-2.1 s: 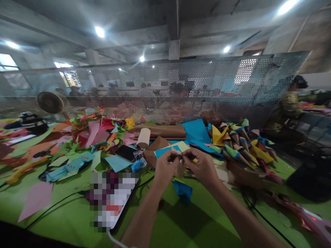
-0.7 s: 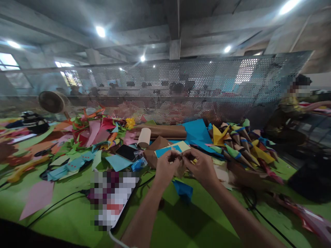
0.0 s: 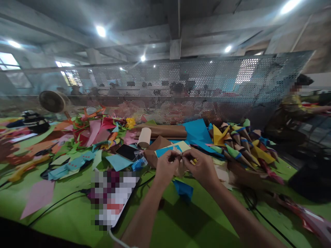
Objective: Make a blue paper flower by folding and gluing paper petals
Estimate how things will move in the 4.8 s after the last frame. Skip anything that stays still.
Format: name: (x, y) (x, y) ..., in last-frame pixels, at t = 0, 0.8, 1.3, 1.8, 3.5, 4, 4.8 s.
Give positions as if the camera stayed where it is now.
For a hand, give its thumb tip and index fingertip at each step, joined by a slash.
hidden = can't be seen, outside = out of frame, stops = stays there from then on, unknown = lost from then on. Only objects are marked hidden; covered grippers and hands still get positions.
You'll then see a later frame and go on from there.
crumpled beige tissue piece: (182, 167) (181, 167) (181, 168) (182, 167) (181, 160) (200, 155) (202, 161)
flat beige tissue piece: hidden hidden hidden hidden (175, 159) (163, 155) (160, 159)
left hand: (180, 157)/(180, 158) (180, 157)/(180, 158) (180, 156)/(180, 157) (181, 157)/(181, 158) (176, 152)/(173, 156) (150, 147)/(148, 150) (168, 181)/(169, 164)
right hand: (185, 158)/(182, 159) (185, 158)/(182, 158) (185, 157)/(182, 157) (185, 157)/(182, 158) (184, 155)/(185, 156) (207, 141)/(205, 149) (202, 141)/(196, 147)

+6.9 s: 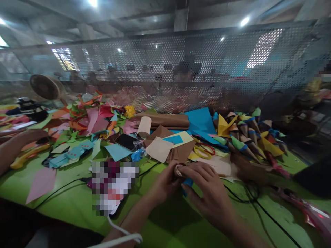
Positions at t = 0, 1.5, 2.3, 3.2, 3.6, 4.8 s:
left hand: (187, 178)/(185, 171) (190, 184)/(184, 178) (177, 167)/(180, 171) (179, 171)/(183, 171) (180, 172)/(184, 171) (184, 185)/(184, 176)
right hand: (186, 183)/(179, 170) (192, 175)/(186, 171) (191, 181)/(184, 175) (186, 182)/(179, 169) (185, 181)/(178, 170) (190, 178)/(182, 177)

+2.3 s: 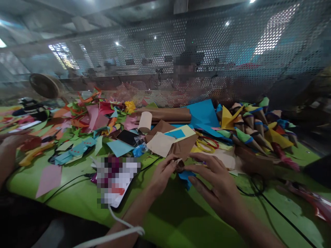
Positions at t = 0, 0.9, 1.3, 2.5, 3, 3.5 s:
left hand: (178, 162)/(181, 165) (180, 166)/(185, 166) (181, 166)/(185, 165) (186, 179)/(186, 170) (186, 176)/(187, 167) (181, 176)/(183, 170)
right hand: (193, 175)/(185, 169) (188, 176)/(180, 164) (186, 176)/(179, 165) (191, 172)/(184, 172) (188, 177)/(181, 171) (188, 171)/(181, 169)

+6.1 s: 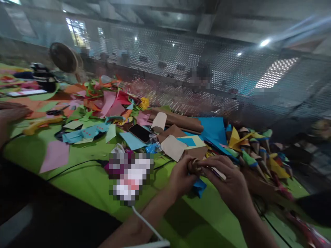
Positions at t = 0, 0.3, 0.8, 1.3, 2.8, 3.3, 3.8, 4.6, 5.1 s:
small brown paper cone: hidden (193, 168) (192, 168) (192, 167) (194, 165) (191, 163) (192, 166) (195, 179) (193, 177)
blue paper petal: (199, 185) (199, 185) (199, 185) (199, 185) (199, 185) (199, 185) (212, 170) (210, 173) (205, 163)
blue paper petal: hidden hidden hidden hidden hidden (197, 191) (214, 181) (215, 185) (225, 194)
right hand: (203, 167)/(199, 164) (202, 169)/(196, 164) (204, 166)/(198, 163) (202, 167)/(195, 165) (201, 171)/(194, 167) (204, 186)/(201, 181) (215, 172)/(216, 173) (215, 175)/(212, 170) (219, 184)/(220, 184)

